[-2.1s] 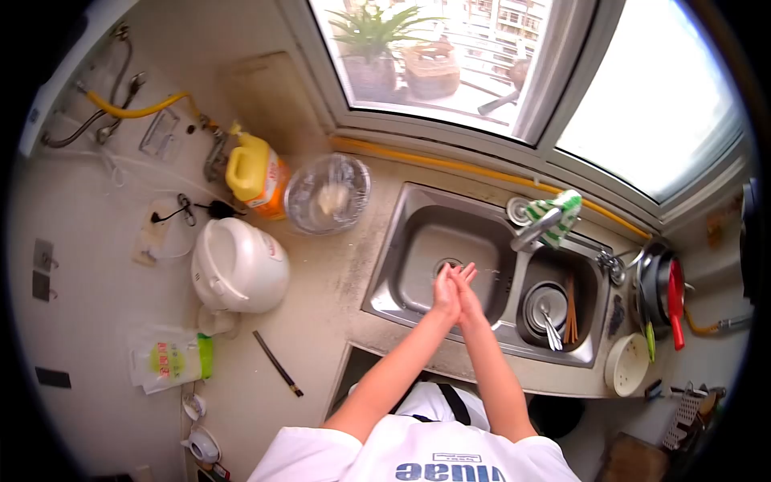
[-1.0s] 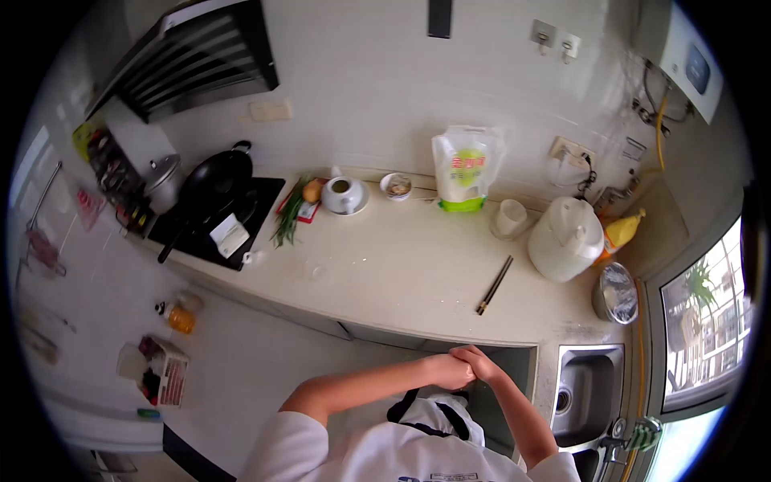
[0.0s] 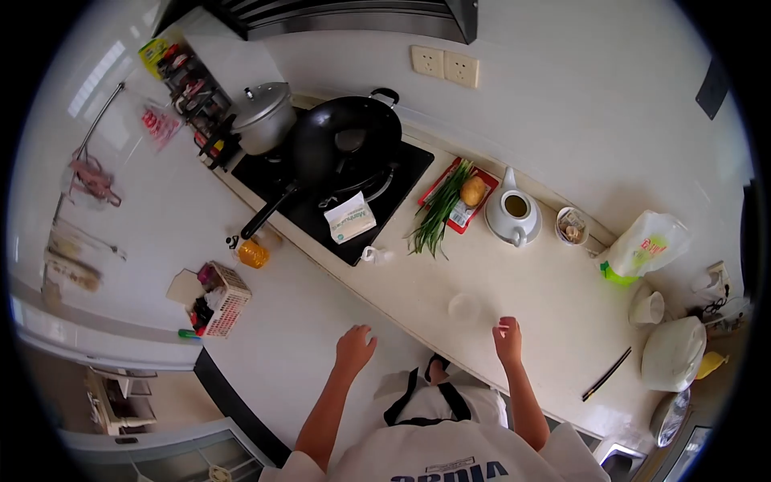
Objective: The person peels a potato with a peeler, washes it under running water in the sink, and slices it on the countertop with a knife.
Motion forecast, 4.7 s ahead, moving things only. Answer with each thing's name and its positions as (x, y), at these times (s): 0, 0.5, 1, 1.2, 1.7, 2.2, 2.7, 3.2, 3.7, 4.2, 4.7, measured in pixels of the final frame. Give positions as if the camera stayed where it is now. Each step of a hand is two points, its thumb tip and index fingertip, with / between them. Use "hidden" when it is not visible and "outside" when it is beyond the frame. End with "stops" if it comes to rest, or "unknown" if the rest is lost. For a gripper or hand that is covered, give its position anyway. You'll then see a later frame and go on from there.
yellow potato: (473, 190) (473, 190) (478, 186) (459, 188) (514, 422) outside outside outside outside outside outside
left hand: (375, 339)/(369, 329) (481, 202)/(470, 183) (477, 207)/(482, 180) (466, 191)/(463, 177) (532, 406)/(536, 427) outside outside outside outside outside outside
right hand: (495, 329)/(502, 320) (504, 329)/(517, 321) (473, 383)/(490, 381) (474, 396)/(491, 397) outside outside outside outside unknown

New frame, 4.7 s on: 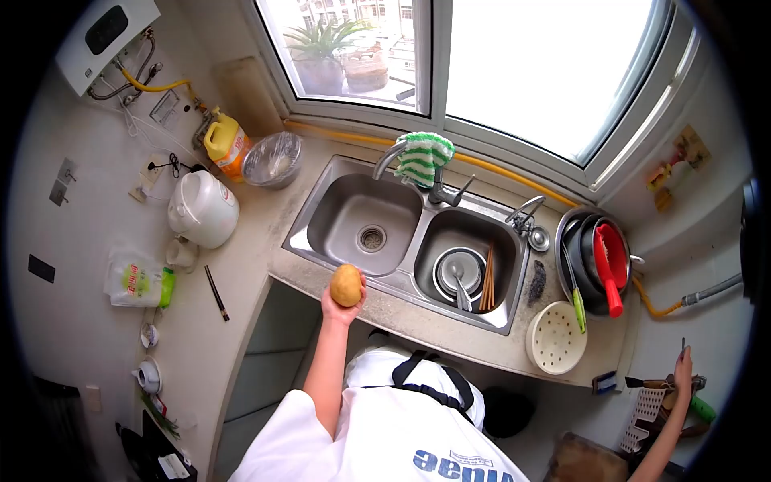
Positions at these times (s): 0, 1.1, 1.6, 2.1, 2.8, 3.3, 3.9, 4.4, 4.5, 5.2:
yellow potato: (347, 286) (295, 328) (219, 371) (192, 379) (192, 432) outside outside outside outside outside
metal Y-shaped peeler: (683, 347) (432, 329) (249, 319) (220, 310) (185, 360) outside outside outside outside outside
left hand: (331, 276)/(351, 267) (282, 322)/(293, 312) (202, 363)/(215, 358) (187, 389)/(186, 379) (178, 432)/(185, 430) (406, 456)/(416, 452) outside outside outside outside
right hand: (680, 358)/(683, 350) (434, 350)/(426, 343) (249, 311)/(260, 329) (216, 308)/(228, 315) (181, 360)/(193, 362) outside outside outside outside outside

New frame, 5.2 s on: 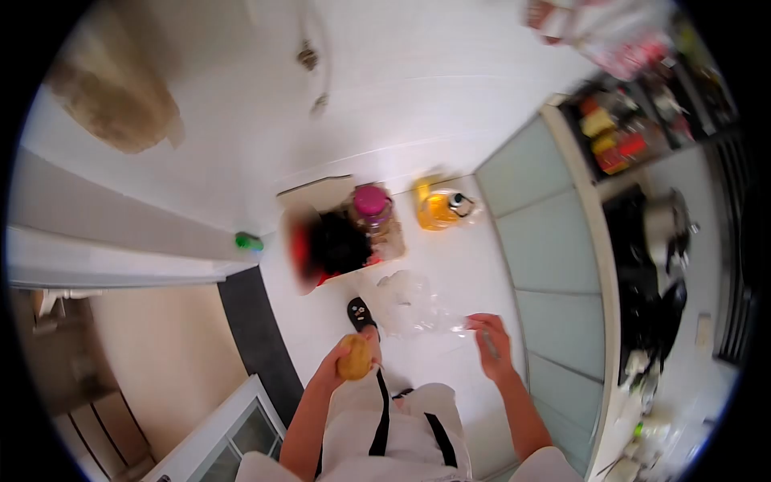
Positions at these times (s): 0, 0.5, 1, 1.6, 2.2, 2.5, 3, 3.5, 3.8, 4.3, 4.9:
yellow potato: (354, 358) outside outside (615, 458) (626, 457) (629, 467) (625, 443) (632, 444) (625, 449) (621, 452) (623, 458)
metal Y-shaped peeler: (489, 345) outside outside outside (623, 474) (620, 455) (618, 461) (632, 460) (613, 462) (613, 465) (628, 462)
clear plastic bag: (416, 306) outside outside (617, 470) (627, 461) (625, 461) (615, 460) (628, 454) stops
left hand: (346, 349)/(364, 337) outside/(564, 480) outside (612, 466)/(616, 457) (625, 463)/(627, 451) (626, 473)/(629, 464) (622, 449)/(627, 438) (630, 449)/(634, 438) (627, 450)/(626, 443) (628, 447)/(622, 448) (630, 452)/(623, 456)
right hand: (477, 333)/(469, 329) outside outside outside (623, 473)/(625, 471) (618, 457)/(619, 454) (616, 462)/(616, 462) (630, 461)/(631, 460) (612, 465)/(611, 464) (612, 468)/(611, 466) (632, 459)/(628, 463)

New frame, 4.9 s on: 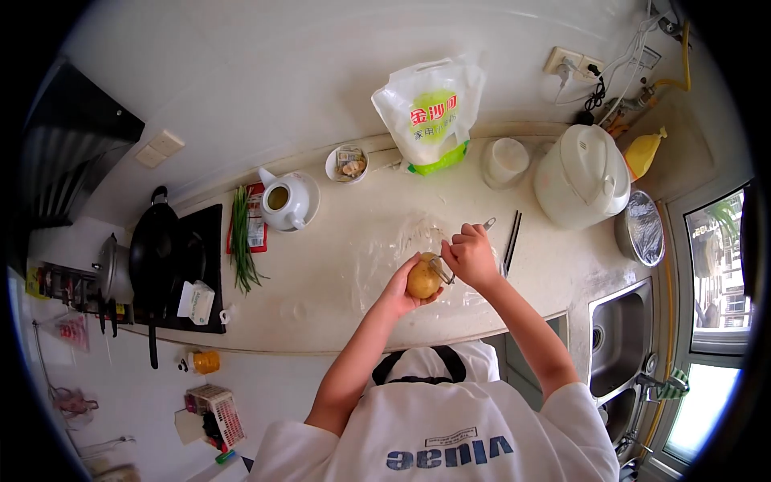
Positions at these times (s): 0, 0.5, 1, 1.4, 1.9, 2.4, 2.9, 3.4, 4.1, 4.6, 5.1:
yellow potato: (423, 278) (416, 275) (414, 275) (406, 267) (425, 280) (427, 282) (417, 284) (403, 283) (410, 286) (407, 293) (397, 285)
metal Y-shaped peeler: (442, 268) (439, 251) (442, 252) (455, 253) (474, 263) (471, 269) (433, 269) (443, 249) (426, 276) (444, 258) (449, 258)
left hand: (417, 252)/(435, 263) (409, 253)/(428, 267) (409, 254)/(424, 268) (392, 252)/(415, 260) (404, 266)/(418, 259) (416, 266)/(437, 273) (414, 270)/(425, 272) (392, 272)/(407, 269) (410, 273)/(414, 272) (403, 283)/(410, 278) (386, 271)/(402, 272)
right hand: (444, 245)/(457, 258) (439, 230)/(446, 243) (442, 232)/(451, 245) (456, 230)/(462, 249) (480, 242)/(485, 263) (476, 247)/(482, 267) (434, 246)/(443, 258) (444, 235)/(455, 247) (428, 254)/(438, 266) (444, 241)/(452, 252) (449, 242)/(461, 254)

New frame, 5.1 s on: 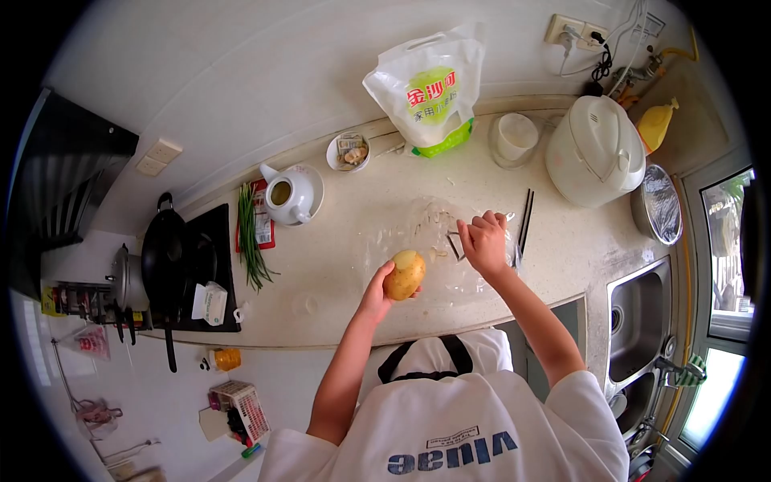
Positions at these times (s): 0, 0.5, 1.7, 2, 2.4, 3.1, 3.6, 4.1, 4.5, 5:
yellow potato: (405, 275) (421, 275) (422, 281) (425, 286) (417, 285) (425, 291) (420, 284) (431, 289) (421, 294) (428, 290)
metal Y-shaped peeler: (458, 243) (436, 264) (438, 273) (451, 260) (454, 254) (456, 260) (467, 253) (449, 284) (456, 255) (465, 266)
left hand: (392, 262)/(410, 260) (415, 251)/(424, 263) (414, 255)/(425, 270) (415, 262)/(430, 277) (404, 259)/(425, 274) (414, 265)/(428, 275) (424, 291)/(427, 278) (441, 301)/(439, 277) (430, 311)/(429, 284) (437, 302)/(431, 275)
right hand: (457, 227)/(471, 239) (437, 241)/(448, 254) (437, 249)/(448, 262) (450, 242)/(461, 253) (456, 235)/(468, 249) (456, 243)/(467, 255) (467, 237)/(479, 254) (448, 258)/(462, 271) (455, 239)/(469, 250) (463, 247)/(477, 262)

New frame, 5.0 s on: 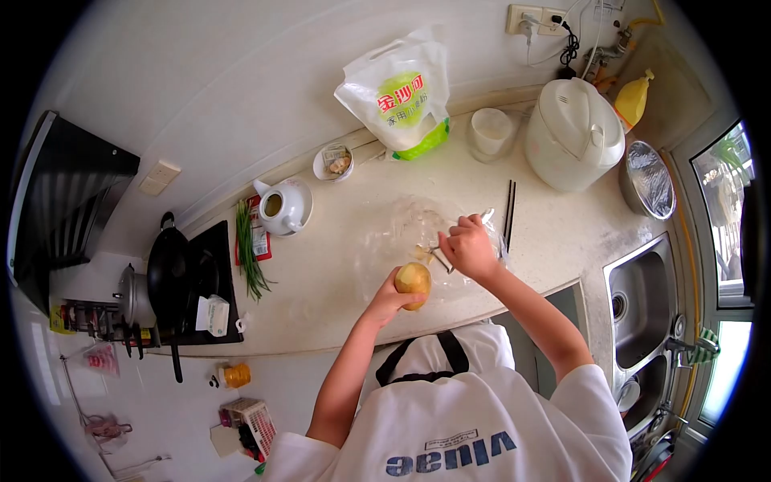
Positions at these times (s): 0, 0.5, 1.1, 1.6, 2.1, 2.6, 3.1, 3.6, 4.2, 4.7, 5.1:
yellow potato: (413, 284) (420, 292) (412, 277) (422, 276) (411, 273) (413, 269) (423, 274) (403, 272) (420, 268) (409, 275) (414, 275)
metal Y-shaped peeler: (445, 257) (432, 274) (444, 257) (440, 265) (444, 227) (432, 255) (446, 250) (443, 234) (435, 262) (448, 234) (431, 263)
left hand: (422, 295)/(416, 270) (434, 292)/(430, 278) (420, 284)/(405, 266) (437, 287)/(425, 266) (423, 291)/(410, 260) (424, 284)/(413, 260) (429, 296)/(422, 261) (409, 283)/(407, 260) (431, 285)/(418, 255) (420, 286)/(403, 267) (426, 279)/(414, 267)
right hand: (440, 238)/(456, 252) (431, 251)/(444, 261) (444, 237)/(458, 251) (438, 242)/(451, 254) (443, 224)/(456, 232) (431, 236)/(445, 248) (449, 230)/(458, 242) (441, 234)/(455, 237) (435, 240)/(447, 252) (442, 232)/(462, 239) (428, 240)/(446, 254)

